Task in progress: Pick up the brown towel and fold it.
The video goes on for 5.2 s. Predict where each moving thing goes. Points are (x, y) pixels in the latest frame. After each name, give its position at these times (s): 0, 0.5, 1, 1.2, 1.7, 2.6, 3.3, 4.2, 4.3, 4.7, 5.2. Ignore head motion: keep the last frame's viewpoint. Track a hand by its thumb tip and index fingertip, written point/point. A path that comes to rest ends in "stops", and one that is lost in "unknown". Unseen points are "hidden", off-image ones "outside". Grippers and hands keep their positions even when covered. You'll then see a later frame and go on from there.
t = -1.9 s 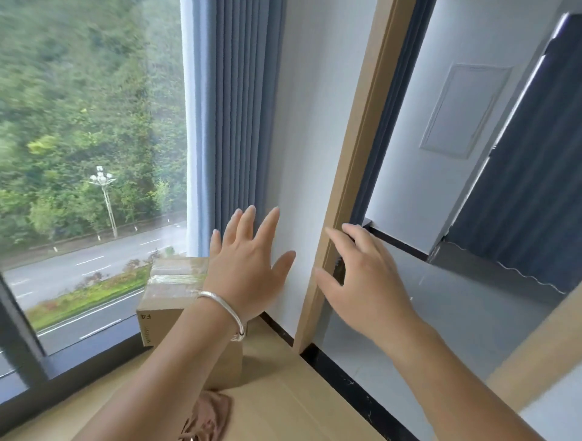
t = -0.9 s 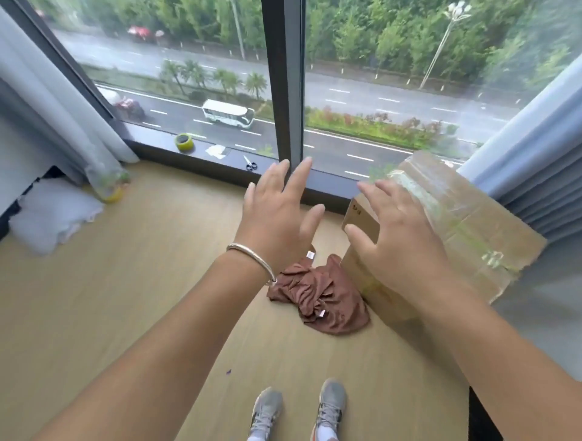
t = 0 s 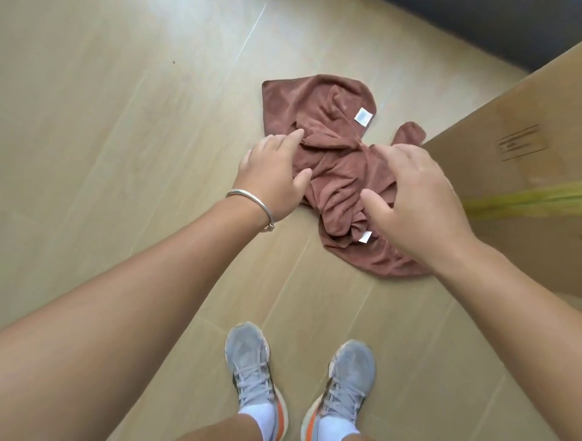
brown towel: (340, 193) (333, 194) (311, 206) (307, 216) (306, 241) (278, 229) outside outside (7, 327) (171, 321) (187, 286)
left hand: (308, 166)/(298, 127) (318, 157)/(316, 133) (286, 215)/(284, 208) (269, 239)/(272, 233) (284, 192)/(288, 184) (223, 182)/(228, 187) outside outside outside outside (93, 315)/(101, 310)
right hand: (366, 189)/(378, 145) (337, 171)/(351, 135) (321, 226)/(317, 206) (314, 242)/(309, 230) (328, 204)/(333, 196) (315, 200)/(322, 198) unknown

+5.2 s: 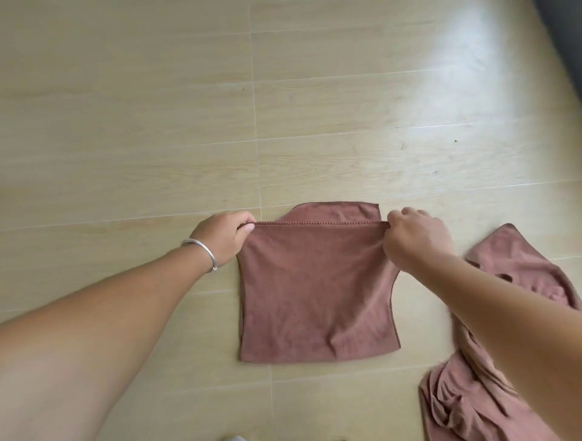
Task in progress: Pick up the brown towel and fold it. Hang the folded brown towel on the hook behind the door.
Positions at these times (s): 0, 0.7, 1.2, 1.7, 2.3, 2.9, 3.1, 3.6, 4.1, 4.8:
brown towel: (316, 286) (311, 280) (312, 282) (310, 281) (306, 270) (293, 223) (290, 207) (288, 205) (235, 156) hidden
left hand: (249, 224)/(253, 226) (260, 217)/(246, 223) (279, 231)/(281, 232) (252, 215)/(251, 206) (285, 247)/(273, 215) (279, 272)/(281, 237) (278, 261)/(280, 232) (227, 262)/(240, 259) (11, 109)/(59, 117) unknown
right hand: (399, 226)/(392, 229) (304, 237)/(307, 208) (290, 246)/(293, 215) (290, 244)/(290, 215) (308, 245)/(316, 216) (312, 259)/(314, 229) (303, 254)/(302, 223) (345, 248)/(342, 251) (402, 70)/(391, 85) unknown

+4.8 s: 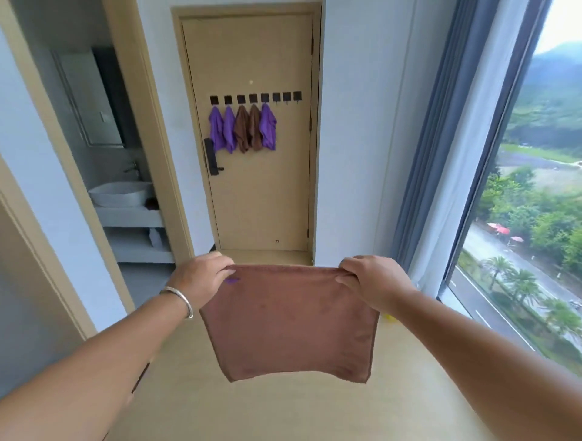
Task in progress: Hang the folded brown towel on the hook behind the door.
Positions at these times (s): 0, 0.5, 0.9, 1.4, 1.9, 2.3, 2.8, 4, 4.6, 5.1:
brown towel: (291, 320) (268, 226) (246, 224) (249, 183) (252, 148) (244, 132) (244, 128) (273, 118) stops
left hand: (230, 268)/(232, 270) (185, 122)/(188, 129) (177, 129)/(177, 123) (198, 131)/(212, 134) (216, 110)/(225, 115) (211, 112)/(223, 113) (221, 109)/(231, 107) (258, 105)/(267, 102) (263, 100)/(270, 97) (267, 103)/(271, 101)
right hand: (336, 272)/(347, 276) (334, 123)/(344, 133) (305, 119)/(315, 128) (287, 125)/(291, 131) (284, 112)/(271, 115) (274, 109)/(266, 113) (268, 106)/(262, 110) (287, 103)/(279, 101) (285, 98)/(280, 95) (282, 102)/(280, 100)

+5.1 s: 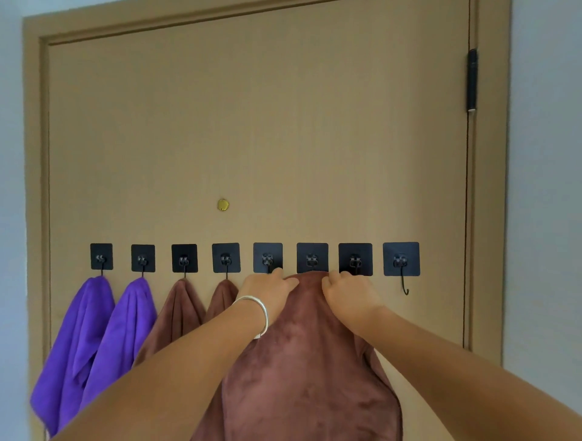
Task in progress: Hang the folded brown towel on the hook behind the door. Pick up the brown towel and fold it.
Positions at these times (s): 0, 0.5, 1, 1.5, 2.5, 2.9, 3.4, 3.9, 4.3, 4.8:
brown towel: (309, 364) (320, 376) (319, 360) (328, 393) (314, 384) hidden hidden hidden hidden hidden
left hand: (275, 291)/(290, 282) (291, 336)/(300, 317) (310, 359)/(321, 330) (322, 332)/(318, 293) outside unknown
right hand: (340, 290)/(330, 280) (332, 326)/(330, 300) (320, 361)/(321, 320) (351, 358)/(353, 318) unknown

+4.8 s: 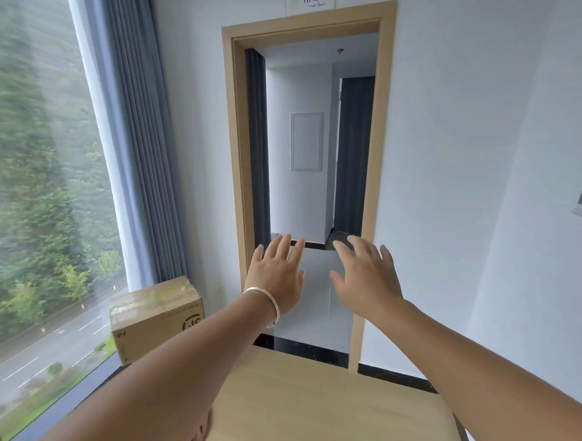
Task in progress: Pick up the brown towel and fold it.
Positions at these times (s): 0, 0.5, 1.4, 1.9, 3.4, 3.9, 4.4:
left hand: (304, 268)/(301, 235) (283, 238)/(274, 219) (148, 276)/(131, 268) (125, 346)/(102, 351) outside outside outside
right hand: (334, 269)/(337, 241) (302, 240)/(302, 224) (172, 272)/(164, 263) (147, 333)/(134, 331) outside outside outside

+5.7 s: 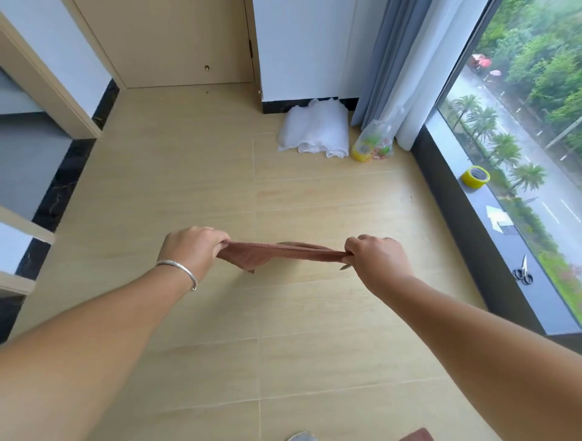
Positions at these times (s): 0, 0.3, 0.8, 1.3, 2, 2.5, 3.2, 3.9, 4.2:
brown towel: (282, 253) (289, 334) (303, 434) (298, 422) (302, 408) (298, 357) (296, 358) (278, 364) (254, 398)
left hand: (219, 236)/(226, 242) (232, 362)/(236, 361) outside (259, 377)/(256, 383) (290, 387)/(286, 361) (286, 335)/(281, 314) (269, 405)/(270, 393) (237, 386)/(241, 380) (199, 389)/(205, 383)
right hand: (343, 251)/(351, 253) (362, 370)/(353, 361) outside (343, 391)/(335, 380) (316, 383)/(321, 362) (309, 331)/(315, 314) (318, 410)/(313, 397) (319, 371)/(319, 370) (314, 375)/(312, 370)

